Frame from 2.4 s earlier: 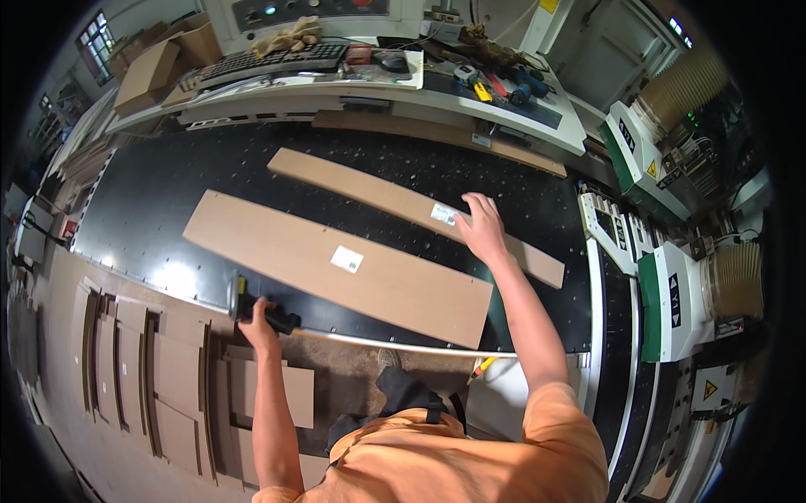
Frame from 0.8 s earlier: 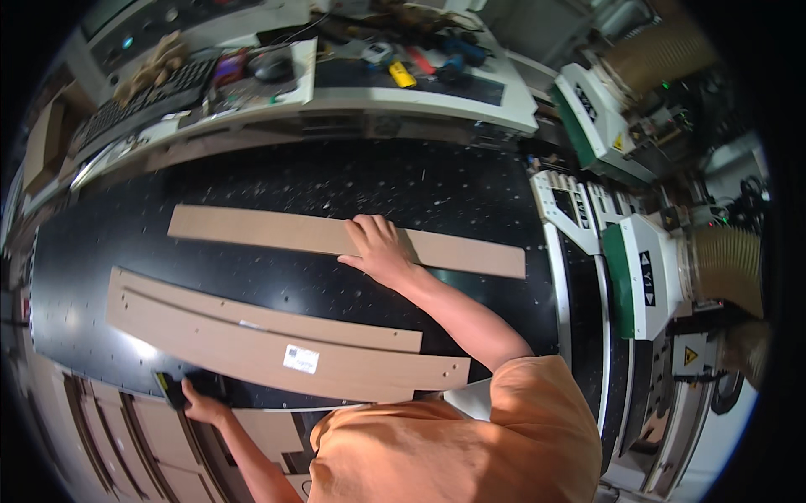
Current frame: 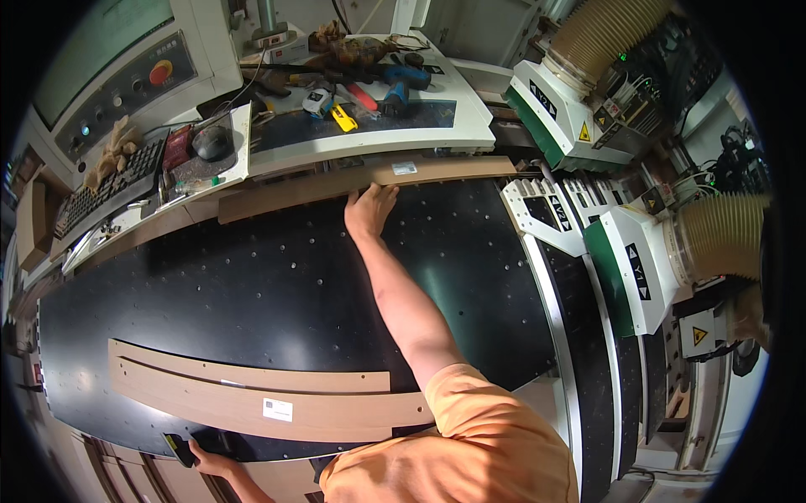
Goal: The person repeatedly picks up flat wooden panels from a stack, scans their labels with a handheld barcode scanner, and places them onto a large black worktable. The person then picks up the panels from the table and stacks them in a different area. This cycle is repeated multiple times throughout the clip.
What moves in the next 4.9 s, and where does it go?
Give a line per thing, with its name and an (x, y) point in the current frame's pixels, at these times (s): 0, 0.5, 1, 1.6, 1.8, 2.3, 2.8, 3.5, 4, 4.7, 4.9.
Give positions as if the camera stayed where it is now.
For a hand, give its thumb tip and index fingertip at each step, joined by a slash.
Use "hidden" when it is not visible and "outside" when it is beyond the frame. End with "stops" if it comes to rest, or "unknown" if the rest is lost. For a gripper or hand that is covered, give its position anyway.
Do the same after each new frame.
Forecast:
black handheld barcode scanner: (191, 446) (195, 444) (195, 438) outside outside outside outside hidden hidden outside hidden
narrow wooden strip: (368, 177) (377, 177) (349, 190) hidden hidden hidden hidden hidden hidden hidden hidden
large labeled wooden panel: hidden hidden hidden (104, 497) (104, 497) (104, 497) (104, 497) (104, 497) (104, 497) outside outside
left hand: (188, 439)/(195, 441) (192, 435)/(199, 434) (206, 439)/(214, 437) outside outside outside outside unknown
right hand: (354, 190)/(377, 183) (385, 196)/(394, 186) (361, 267)/(366, 238) outside outside outside outside outside outside outside outside

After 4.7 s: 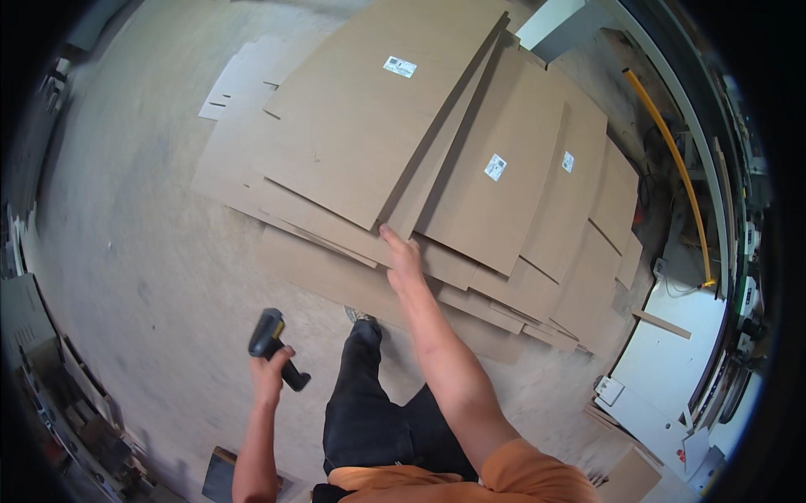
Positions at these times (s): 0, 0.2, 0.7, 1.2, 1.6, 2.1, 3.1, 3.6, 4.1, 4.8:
black handheld barcode scanner: (272, 342) (241, 291) (350, 254) (413, 315) (498, 322) (567, 306) (397, 217) (398, 185) (420, 222) (450, 318)
large labeled wooden panel: (384, 94) (403, 128) (466, 238) (516, 275) (575, 312) (597, 303) (605, 258) stops
large labeled wooden panel: (491, 170) (491, 170) (491, 170) (491, 170) (491, 170) (491, 170) (491, 170) (483, 170) (486, 182) (534, 248)
left hand: (286, 349)/(281, 339) (255, 290)/(259, 292) (351, 252)/(362, 249) (417, 317)/(421, 319) (503, 327)/(495, 339) (571, 312)/(563, 318) (413, 232)/(398, 232) (408, 202)/(391, 200) (424, 240)/(404, 239) (458, 339)/(457, 319)
right hand: (383, 228)/(383, 230) (439, 269)/(436, 265) (489, 363)/(481, 355) (528, 351)/(531, 335) (560, 380)/(562, 373) (589, 364)/(586, 366) (507, 295)/(520, 279) (495, 244)/(492, 245) (510, 271)/(506, 268) (523, 338)/(519, 337)

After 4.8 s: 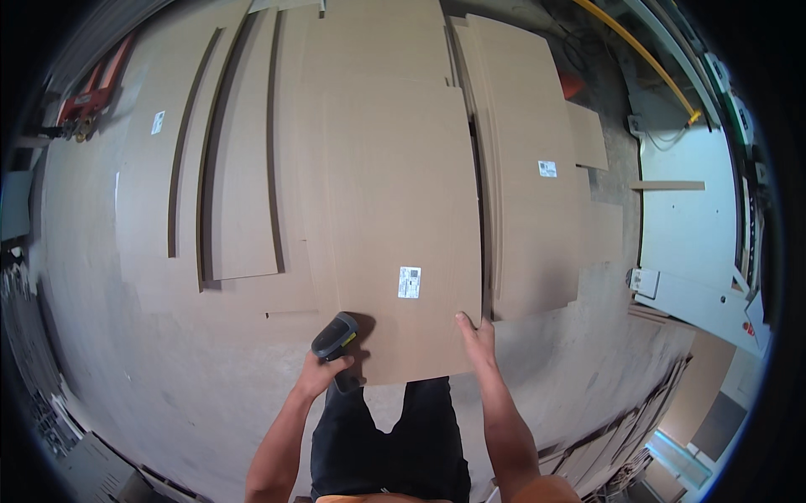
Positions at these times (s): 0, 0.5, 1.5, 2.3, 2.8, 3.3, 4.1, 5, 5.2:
black handheld barcode scanner: (336, 342) (372, 295) (530, 374) (699, 310) (733, 254) (734, 187) (714, 94) (670, 28) (670, 30)
yellow air blow gun: (694, 118) (694, 118) (694, 118) (694, 118) (694, 118) (694, 118) (694, 118) (733, 139) (730, 125)
large labeled wooden panel: (397, 214) (434, 194) (350, 116) stops
left hand: (352, 361)/(350, 337) (387, 311)/(381, 304) (532, 394)/(516, 388) (699, 324)/(690, 321) (734, 266)/(728, 263) (737, 200)/(732, 200) (720, 105)/(715, 103) (676, 34)/(669, 34) (676, 35)/(669, 37)
right hand: (459, 314)/(463, 309) (497, 269)/(499, 271) (634, 392)/(635, 382) unknown

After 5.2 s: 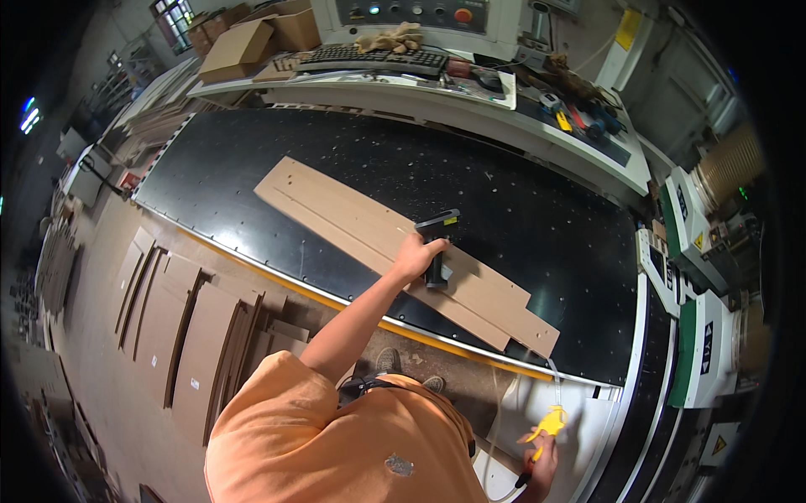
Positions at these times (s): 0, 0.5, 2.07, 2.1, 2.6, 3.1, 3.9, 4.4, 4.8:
black handheld barcode scanner: (435, 236) (440, 239) (422, 213) (422, 214) (422, 213) (427, 217) (423, 213) (392, 280) (361, 313)
yellow air blow gun: (548, 428) (503, 419) (457, 419) (456, 422) (517, 417) (465, 423) (513, 379) (486, 372) (486, 372)
narrow wooden strip: (409, 241) (409, 241) (409, 241) (409, 241) (409, 241) (409, 241) (409, 241) (423, 241) (425, 253)
left hand: (447, 243)/(440, 251) (450, 243)/(442, 251) (430, 219)/(420, 229) (430, 218)/(421, 229) (430, 218)/(422, 228) (436, 222)/(429, 233) (430, 216)/(427, 229) (398, 285)/(397, 298) (371, 313)/(372, 324)
right hand: (554, 433)/(537, 430) (507, 432)/(499, 444) (459, 435)/(454, 424) (458, 438)/(452, 427) (503, 426)/(490, 428) (467, 439)/(451, 434) (523, 373)/(520, 370) (539, 321)/(544, 291) (535, 336)/(527, 312)

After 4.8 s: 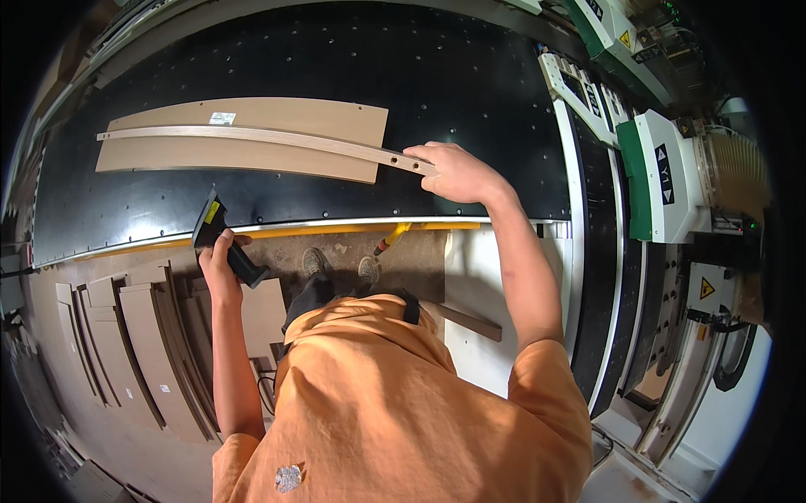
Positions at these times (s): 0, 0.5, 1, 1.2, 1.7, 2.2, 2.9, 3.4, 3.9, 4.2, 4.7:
black handheld barcode scanner: (219, 233) (216, 197) (193, 236) (156, 242) (241, 167) (267, 162) (276, 148) (202, 252) (182, 402) (175, 398) (174, 397)
medium-width long wooden panel: (246, 146) (246, 146) (246, 146) (224, 133) (228, 126) stops
narrow wooden strip: hidden hidden outside outside outside outside (225, 60) (119, 172) hidden hidden hidden
narrow wooden strip: (262, 135) (260, 146) (166, 195) (144, 205) (194, 165) (204, 150) stops
large labeled wooden panel: (154, 358) (154, 358) (154, 358) (154, 358) (154, 358) (154, 358) (154, 358) (154, 358) (154, 358) (154, 358) (163, 374)
left hand: (226, 228)/(238, 238) (225, 201)/(236, 204) (195, 246)/(210, 228) (158, 250)/(171, 239) (253, 181)/(264, 177) (278, 169)/(286, 184) (288, 159)/(293, 183) (218, 270)/(227, 271) (176, 398)/(179, 396) (169, 396)/(171, 395) (169, 396)/(171, 394)
right hand: (429, 178)/(410, 153) (426, 195)/(410, 161) (253, 258)/(250, 205) (273, 180)/(280, 132) (328, 102)/(333, 85) (346, 21)/(359, 0) (318, 87)/(307, 64) (217, 118)/(215, 98) (179, 295)/(168, 287) (168, 281)/(163, 271) (158, 279)/(156, 260)

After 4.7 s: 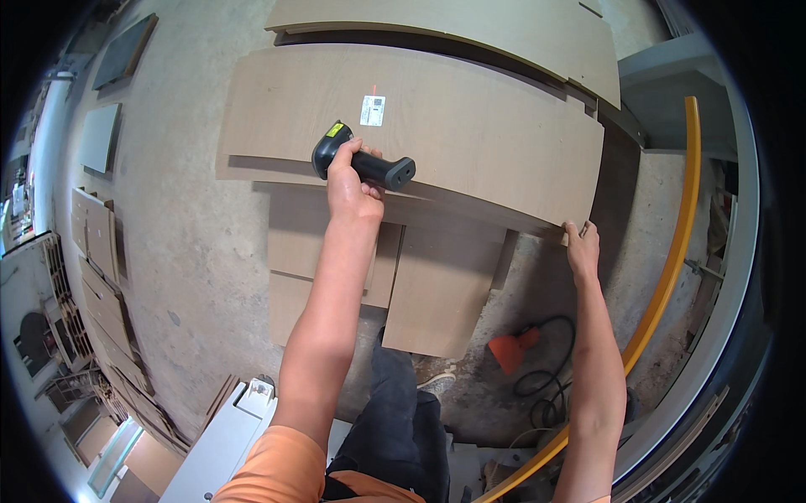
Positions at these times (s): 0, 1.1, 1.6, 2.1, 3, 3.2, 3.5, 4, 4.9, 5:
black handheld barcode scanner: (350, 155) (333, 172) (304, 267) (614, 492) outside outside (612, 495) (628, 476) (608, 486) (601, 497)
large labeled wooden panel: (409, 126) (377, 139) (458, 275) outside outside outside outside outside outside outside
left hand: (355, 137)/(360, 147) (347, 169)/(352, 180) (304, 258)/(314, 266) (606, 501)/(603, 488) outside outside/(595, 502) (601, 502)/(603, 493) (620, 483)/(617, 471) (602, 491)/(599, 479) (593, 501)/(588, 491)
right hand: (570, 221)/(589, 222) (484, 239)/(496, 244) (570, 433)/(565, 431) outside outside outside outside outside outside outside

